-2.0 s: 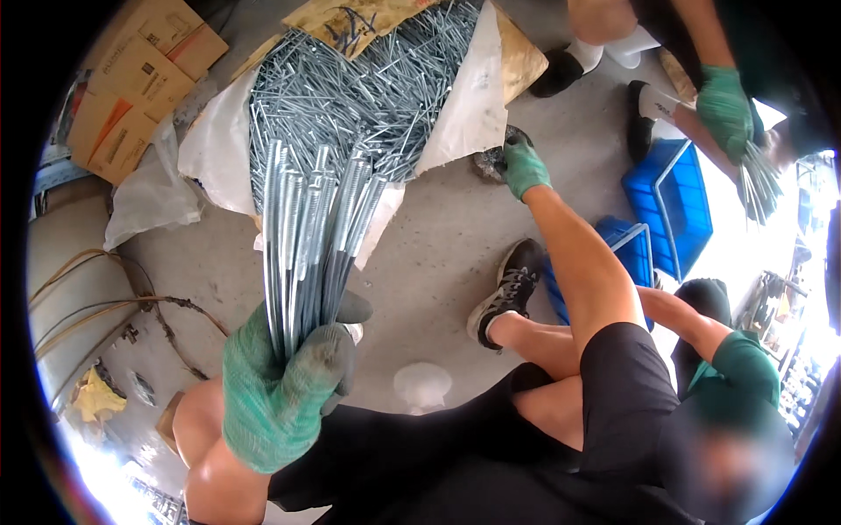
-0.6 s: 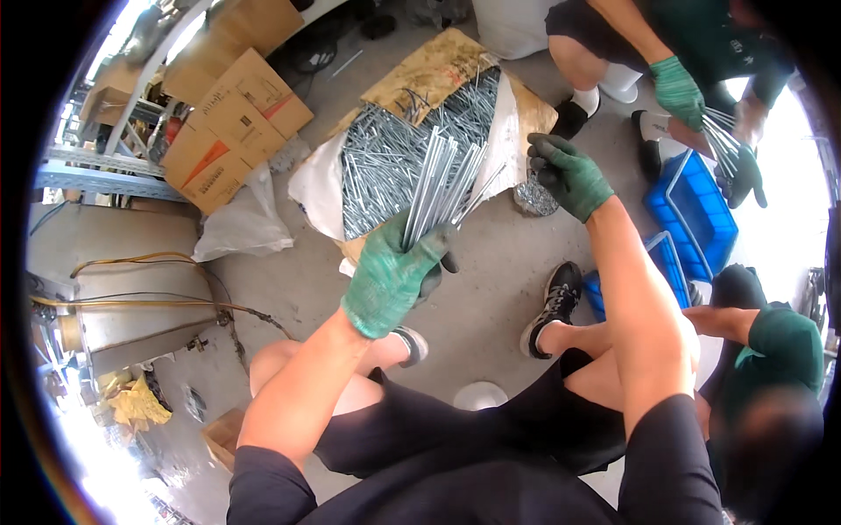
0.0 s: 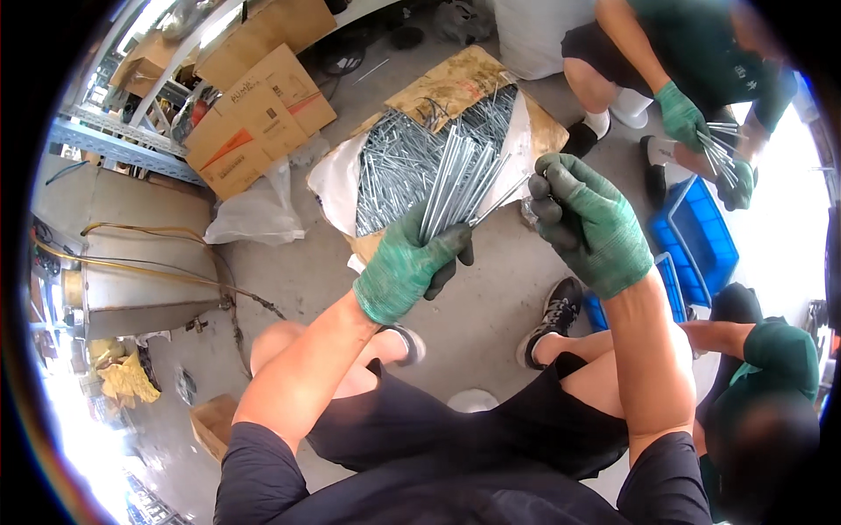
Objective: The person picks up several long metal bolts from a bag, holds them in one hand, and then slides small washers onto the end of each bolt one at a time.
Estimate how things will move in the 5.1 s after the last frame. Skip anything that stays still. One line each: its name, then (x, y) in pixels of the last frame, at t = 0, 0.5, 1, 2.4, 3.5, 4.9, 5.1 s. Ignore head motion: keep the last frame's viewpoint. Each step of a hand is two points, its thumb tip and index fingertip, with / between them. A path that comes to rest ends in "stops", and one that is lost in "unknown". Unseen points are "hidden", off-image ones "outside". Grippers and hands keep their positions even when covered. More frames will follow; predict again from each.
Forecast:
bundle of long metal bolts: (453, 197) (461, 192) (464, 205) (475, 230) (467, 221) (470, 231) (480, 232)
handful of small washers: (547, 194) (560, 202) (576, 211) (569, 238) (579, 196) hidden (580, 194)
left hand: (467, 225)/(461, 242) (474, 224)/(467, 232) (477, 237)/(471, 257) (483, 270)/(476, 256) (477, 257)/(470, 250) (477, 269)/(473, 257) (485, 263)/(483, 251)
right hand: (557, 170)/(539, 166) (558, 172)/(540, 175) (581, 181)/(546, 181) (558, 212)/(536, 210) (557, 193)/(538, 191) (553, 224)/(533, 227) (566, 191)/(552, 188)

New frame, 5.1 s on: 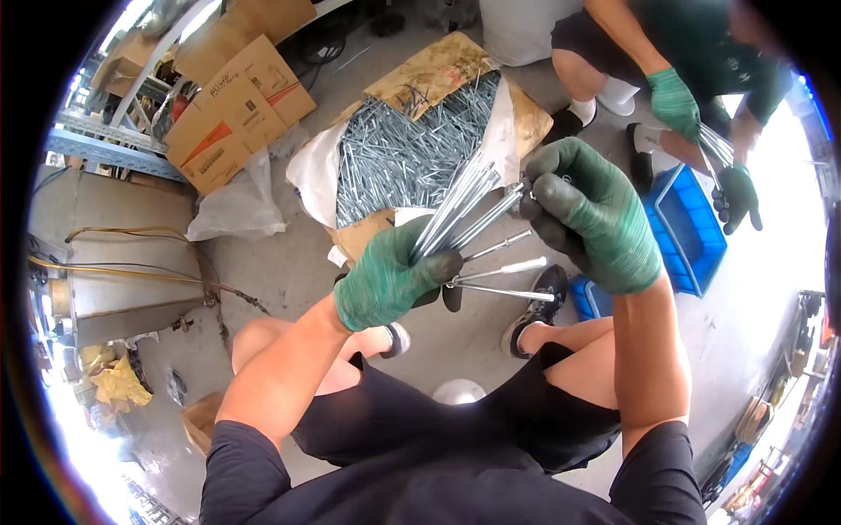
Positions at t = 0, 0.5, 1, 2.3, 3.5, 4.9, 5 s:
bundle of long metal bolts: (457, 223) (453, 223) (457, 221) (449, 217) (440, 231) (451, 241) (451, 241)
handful of small washers: (562, 184) hidden hidden hidden (533, 224) (539, 205) hidden
left hand: (463, 256)/(462, 242) (468, 259)/(465, 231) (461, 252)/(466, 244) (446, 248)/(448, 247) (453, 258)/(451, 244) (457, 270)/(452, 262) (457, 270)/(452, 262)
right hand: (547, 180)/(533, 176) (534, 180)/(525, 178) (547, 190)/(530, 189) (535, 188)/(525, 179) (537, 208)/(516, 206) (548, 189)/(522, 192) (545, 194)/(520, 197)

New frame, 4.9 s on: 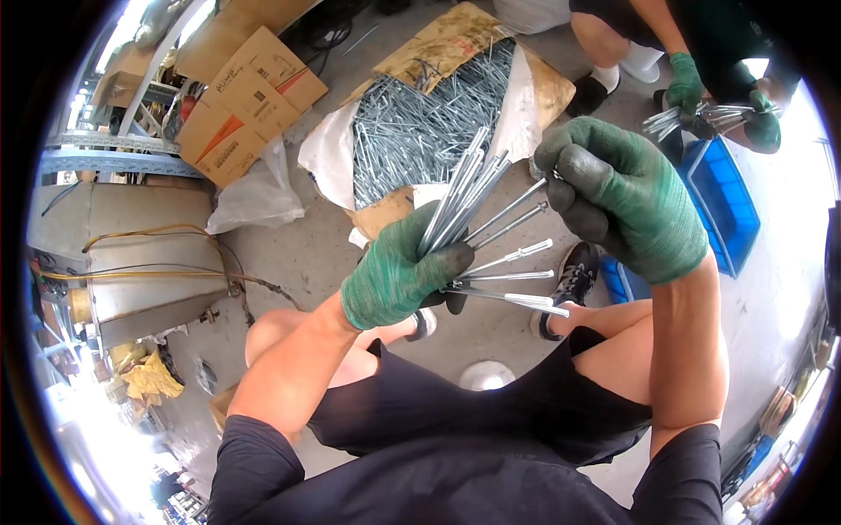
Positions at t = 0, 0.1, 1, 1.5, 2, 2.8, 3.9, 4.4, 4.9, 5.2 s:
bundle of long metal bolts: (463, 220) (462, 221) (457, 218) (456, 216) (449, 216) (456, 221) (466, 239) (464, 238) (459, 229) (459, 224)
handful of small washers: (557, 176) hidden hidden hidden hidden hidden hidden hidden hidden (573, 187)
left hand: (469, 253)/(465, 244) (469, 254)/(466, 244) (461, 253)/(461, 241) (461, 255)/(462, 241) (457, 246)/(460, 260) (467, 265)/(459, 256) (467, 270)/(463, 278) (459, 261)/(460, 270) (456, 247)/(455, 269) (451, 241)/(457, 265)
right hand: (566, 156)/(537, 161) (562, 162)/(535, 168) (547, 149)/(516, 160) (538, 162)/(505, 168) (533, 152)/(514, 149) (527, 170)/(524, 171) (551, 176)/(526, 185) (550, 176)/(517, 181) (543, 170)/(521, 178) (572, 158)/(538, 161)

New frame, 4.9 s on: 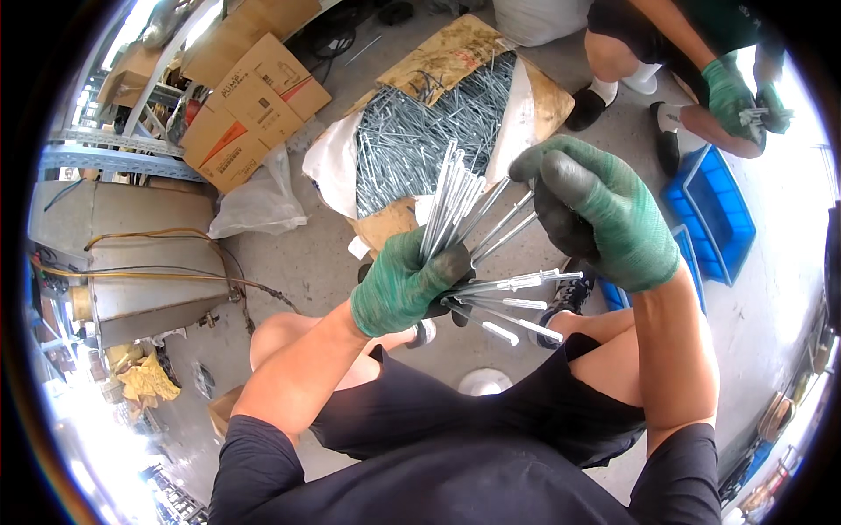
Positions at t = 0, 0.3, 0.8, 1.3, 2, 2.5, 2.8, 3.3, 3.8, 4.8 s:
bundle of long metal bolts: (463, 239) (463, 234) (465, 233) (475, 245) (477, 257) (488, 262) (486, 256) (491, 243) (499, 249) (488, 218)
handful of small washers: hidden (570, 200) (571, 194) (550, 200) (545, 208) hidden hidden hidden hidden hidden
left hand: (460, 256)/(459, 276) (456, 250)/(460, 272) (464, 250)/(466, 266) (472, 257)/(474, 280) (472, 272)/(474, 292) (482, 282)/(481, 299) (480, 274)/(482, 291) (487, 265)/(498, 281) (489, 271)/(491, 275) (486, 232)/(479, 250)
right hand: (543, 185)/(522, 191) (569, 173)/(538, 175) (570, 169)/(544, 163) (555, 182)/(535, 173) (553, 188)/(530, 188) (546, 204)/(513, 201) (552, 203)/(531, 207) (555, 209)/(548, 207) (547, 220)/(539, 201) (564, 253)/(560, 226)

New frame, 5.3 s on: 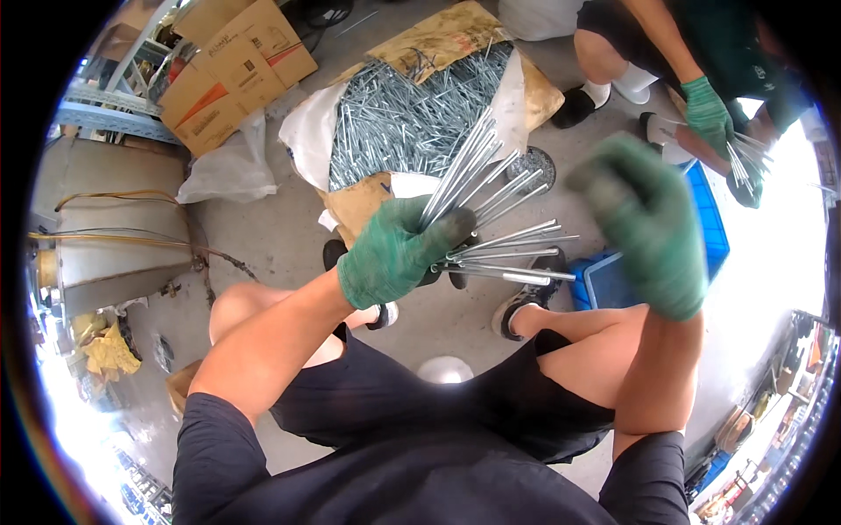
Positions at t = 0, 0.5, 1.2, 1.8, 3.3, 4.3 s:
bundle of long metal bolts: (476, 206) (476, 231) (482, 228) (481, 236) (479, 228) (485, 237)
handful of small washers: hidden (587, 195) (561, 191) hidden hidden hidden
left hand: (470, 217)/(467, 242) (468, 239)/(461, 270) (471, 241)/(466, 265) (475, 251)/(466, 268) (462, 246)/(467, 252) (464, 251)/(465, 271)
right hand: (578, 201)/(563, 188) (589, 170)/(561, 158) (564, 174)/(545, 170) (547, 192)/(538, 198) (548, 163)/(522, 175) (537, 189)/(531, 205)

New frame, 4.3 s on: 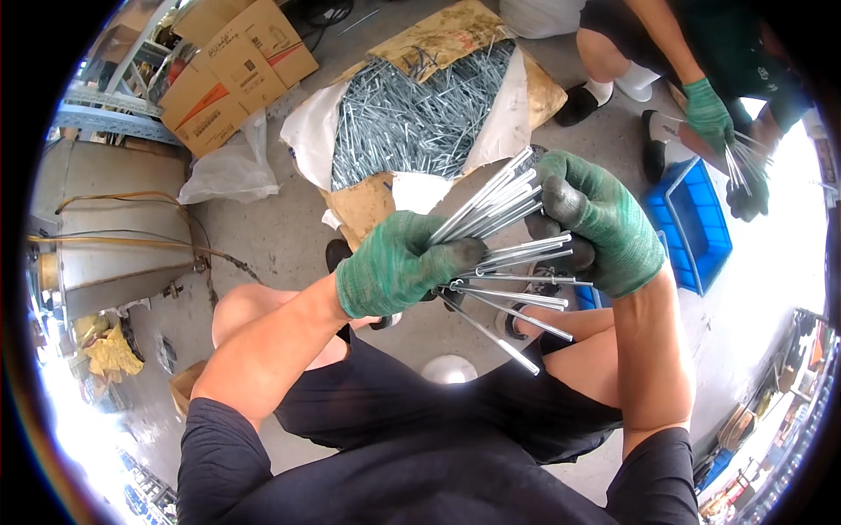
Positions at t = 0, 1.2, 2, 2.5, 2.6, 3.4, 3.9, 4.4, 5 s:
bundle of long metal bolts: (490, 236) (492, 246) (483, 239) (485, 257) (484, 260) (485, 259) (484, 253) (496, 254) (492, 256)
left hand: (469, 251)/(470, 270) (470, 258)/(469, 278) (464, 251)/(468, 273) (467, 270)/(463, 287) (465, 272)/(463, 286) (473, 268)/(468, 295) (467, 248)/(468, 293) (474, 260)/(472, 289) (472, 262)/(471, 287)
right hand: (545, 187)/(538, 204) (551, 185)/(529, 189) (547, 181)/(523, 191) (537, 207)/(506, 217) (541, 209)/(505, 218) (533, 206)/(522, 201) (533, 226)/(516, 192) (533, 223)/(512, 202) (558, 175)/(535, 168)

